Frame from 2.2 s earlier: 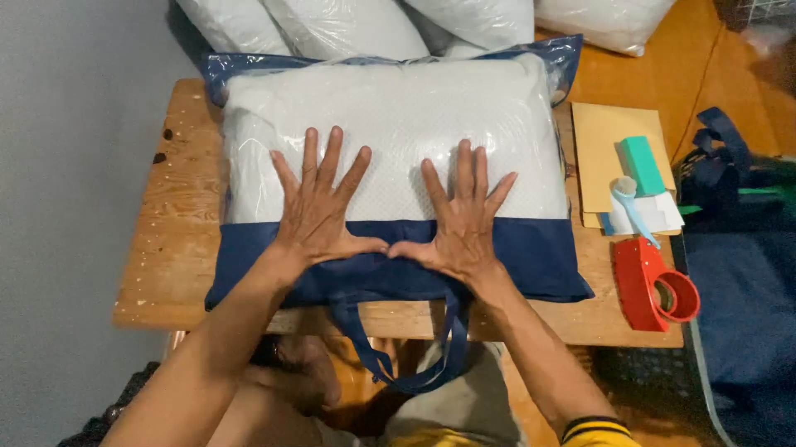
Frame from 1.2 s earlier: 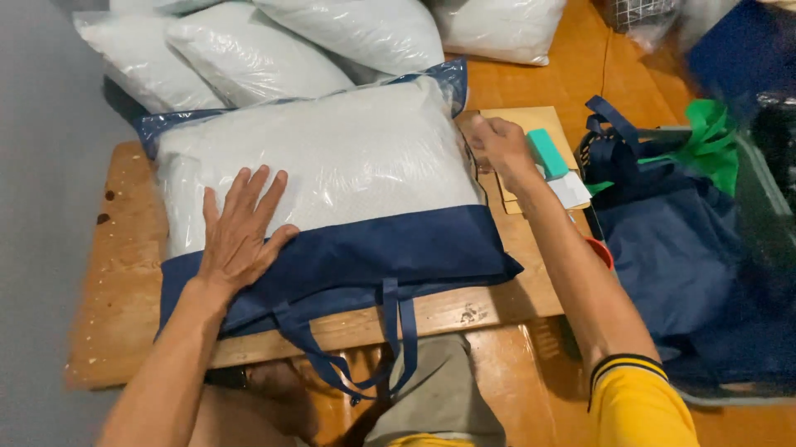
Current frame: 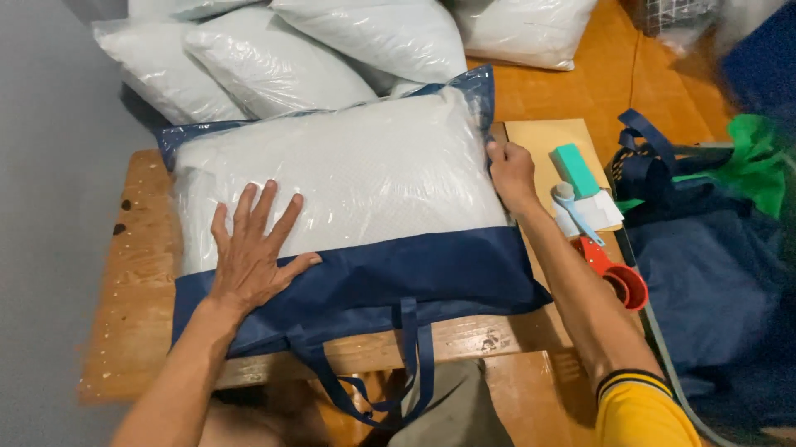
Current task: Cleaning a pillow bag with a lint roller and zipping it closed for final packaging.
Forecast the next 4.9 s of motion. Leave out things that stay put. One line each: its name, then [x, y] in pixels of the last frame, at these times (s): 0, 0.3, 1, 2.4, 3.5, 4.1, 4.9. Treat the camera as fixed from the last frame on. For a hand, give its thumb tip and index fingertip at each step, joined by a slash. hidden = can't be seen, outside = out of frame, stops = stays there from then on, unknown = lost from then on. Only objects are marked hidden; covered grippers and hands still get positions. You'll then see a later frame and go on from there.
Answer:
small light blue brush: [572, 209] [572, 209] [572, 209] [551, 204] [525, 187] [517, 194] [517, 194]
red tape dispenser: [618, 279] [618, 279] [618, 279] [618, 279] [618, 279] [596, 278] [596, 298]
left hand: [320, 257]/[303, 200] [292, 238]/[255, 181] [270, 239]/[213, 185] [395, 275]/[370, 203] [390, 285]/[371, 206] stops
right hand: [494, 145]/[495, 163] [503, 153]/[505, 167] [606, 176]/[599, 183] [573, 199]/[570, 188] [524, 187]/[537, 193] [601, 266]/[605, 268] [618, 208]/[608, 211]

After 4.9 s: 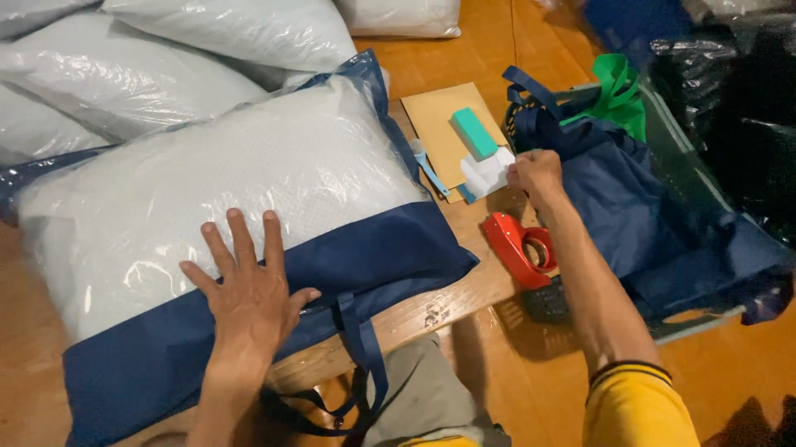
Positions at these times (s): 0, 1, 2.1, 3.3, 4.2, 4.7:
green sponge block: [473, 133] [473, 133] [462, 120] [146, 213] [222, 242] [244, 253]
QOZY printed label card: [486, 174] [501, 154] [240, 221] [218, 214] [218, 223] [219, 226]
left hand: [315, 295]/[267, 216] [314, 295]/[266, 216] [215, 222]/[192, 216] [200, 242]/[189, 240] stops
right hand: [518, 160]/[510, 165] [536, 136]/[543, 129] [453, 125]/[461, 113] [202, 228]/[159, 211] [253, 264]/[228, 243] [273, 271]/[245, 254]

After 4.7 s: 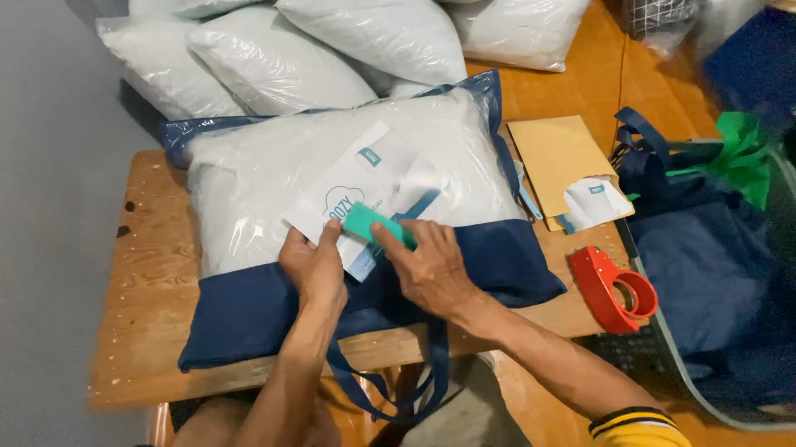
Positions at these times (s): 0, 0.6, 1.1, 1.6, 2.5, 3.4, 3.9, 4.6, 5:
green sponge block: [376, 227] [424, 226] [432, 186] [358, 188] [451, 140] [486, 136] [366, 176] [451, 145] [418, 198]
QOZY printed label card: [367, 199] [387, 246] [394, 166] [389, 200] [389, 199] [381, 167] [405, 164] [390, 185] [394, 180]
left hand: [335, 215]/[322, 210] [365, 223]/[331, 159] [371, 200]/[331, 192] [353, 226]/[336, 219] [351, 222]/[332, 219] [368, 211]/[377, 220] [406, 274]/[393, 217] [418, 275]/[393, 205] [417, 279]/[394, 206]
right hand: [388, 250]/[373, 229] [446, 236]/[415, 212] [429, 199]/[430, 180] [373, 208]/[353, 185] [458, 170]/[455, 135] [490, 156]/[498, 129] [377, 197]/[364, 176] [453, 170]/[447, 145] [424, 220]/[417, 194]

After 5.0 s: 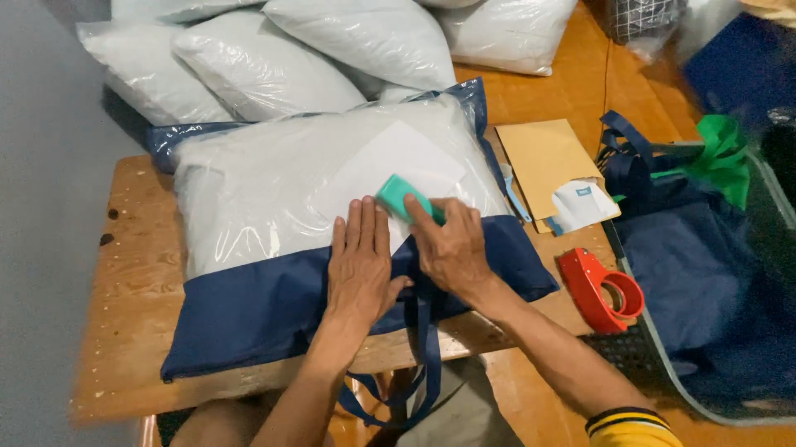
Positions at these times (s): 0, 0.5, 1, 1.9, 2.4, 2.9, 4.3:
green sponge block: [408, 201] [488, 177] [484, 213] [390, 129] [381, 171] [389, 214] [554, 169]
QOZY printed label card: [383, 184] [377, 183] [358, 177] [370, 200] [380, 183] [382, 188] [471, 242]
left hand: [408, 282]/[383, 210] [388, 201]/[364, 177] [349, 203]/[333, 174] [415, 263]/[383, 220] [412, 271]/[373, 223] [403, 274]/[373, 224] [397, 237]/[413, 255]
right hand: [413, 224]/[406, 198] [490, 192]/[511, 167] [488, 227]/[504, 201] [403, 151]/[386, 130] [394, 194]/[381, 173] [397, 241]/[388, 212] [485, 257]/[487, 264]

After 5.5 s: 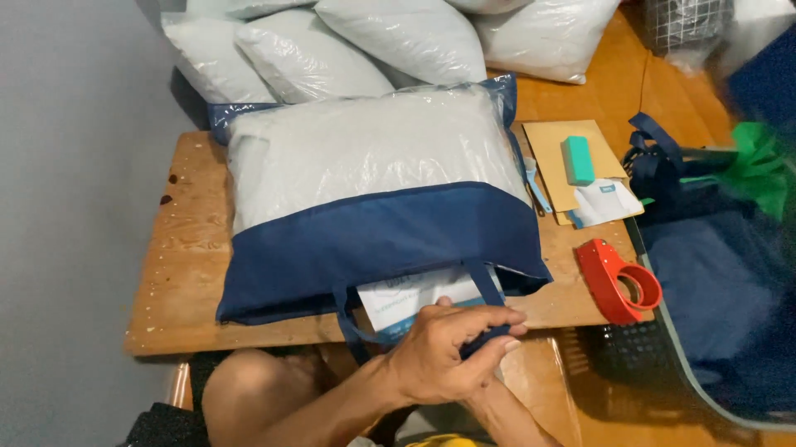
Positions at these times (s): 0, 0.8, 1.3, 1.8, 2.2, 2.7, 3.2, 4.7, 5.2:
navy and clear zip bag with pillow: [376, 201] [369, 207] [371, 207] [375, 204] [373, 205] [376, 203] [392, 199] stops
QOZY printed label card: [417, 298] [394, 170] [382, 159] stops
left hand: [509, 340]/[519, 314] [500, 380]/[521, 362] [499, 388]/[521, 373] [413, 397]/[417, 399] [415, 393]/[421, 394] [301, 291]/[295, 287] [210, 297]/[216, 296] [199, 299]/[196, 298] [248, 295]/[260, 312]
right hand: [432, 395]/[432, 391] [377, 277]/[384, 283] [380, 187]/[393, 203] [460, 301]/[464, 306] [438, 243]/[467, 202] [365, 257]/[395, 193] [245, 328]/[246, 320] [319, 308]/[327, 311] [356, 300]/[354, 291]

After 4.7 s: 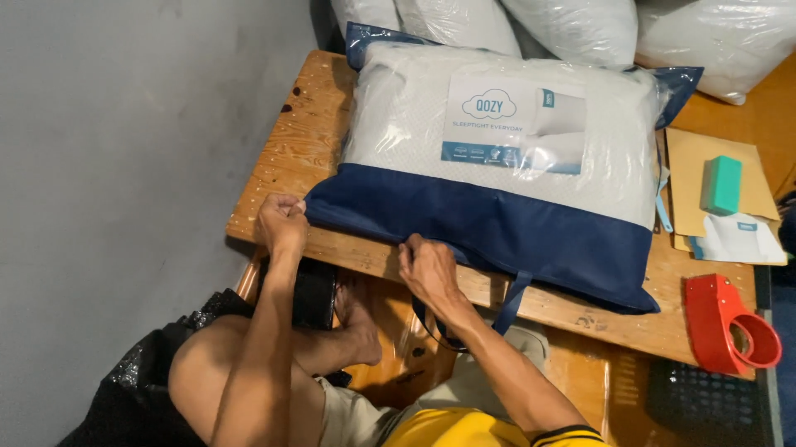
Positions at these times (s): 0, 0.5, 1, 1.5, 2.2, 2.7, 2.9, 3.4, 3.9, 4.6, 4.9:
navy and clear zip bag with pillow: [498, 171] [500, 170] [498, 169] [495, 167] [496, 162] [500, 159] [496, 161] [496, 155] [495, 159] [493, 158] [500, 157]
left hand: [298, 205]/[296, 204] [350, 214]/[350, 234] [404, 225]/[397, 228] [400, 230]/[396, 228] [399, 225]/[394, 224] [394, 216]/[369, 232] [465, 235]/[449, 241] [508, 242]/[493, 255] [500, 251]/[487, 263] [502, 247]/[486, 258] [507, 257]/[487, 265]
right hand: [405, 247]/[409, 253] [442, 251]/[442, 243] [425, 244]/[428, 240] [421, 246]/[423, 243] [452, 249]/[457, 256] [553, 271]/[546, 274] [550, 280]/[538, 275] [524, 273]/[531, 268] [523, 266]/[524, 272] [628, 305]/[625, 314] [677, 298]/[685, 294]

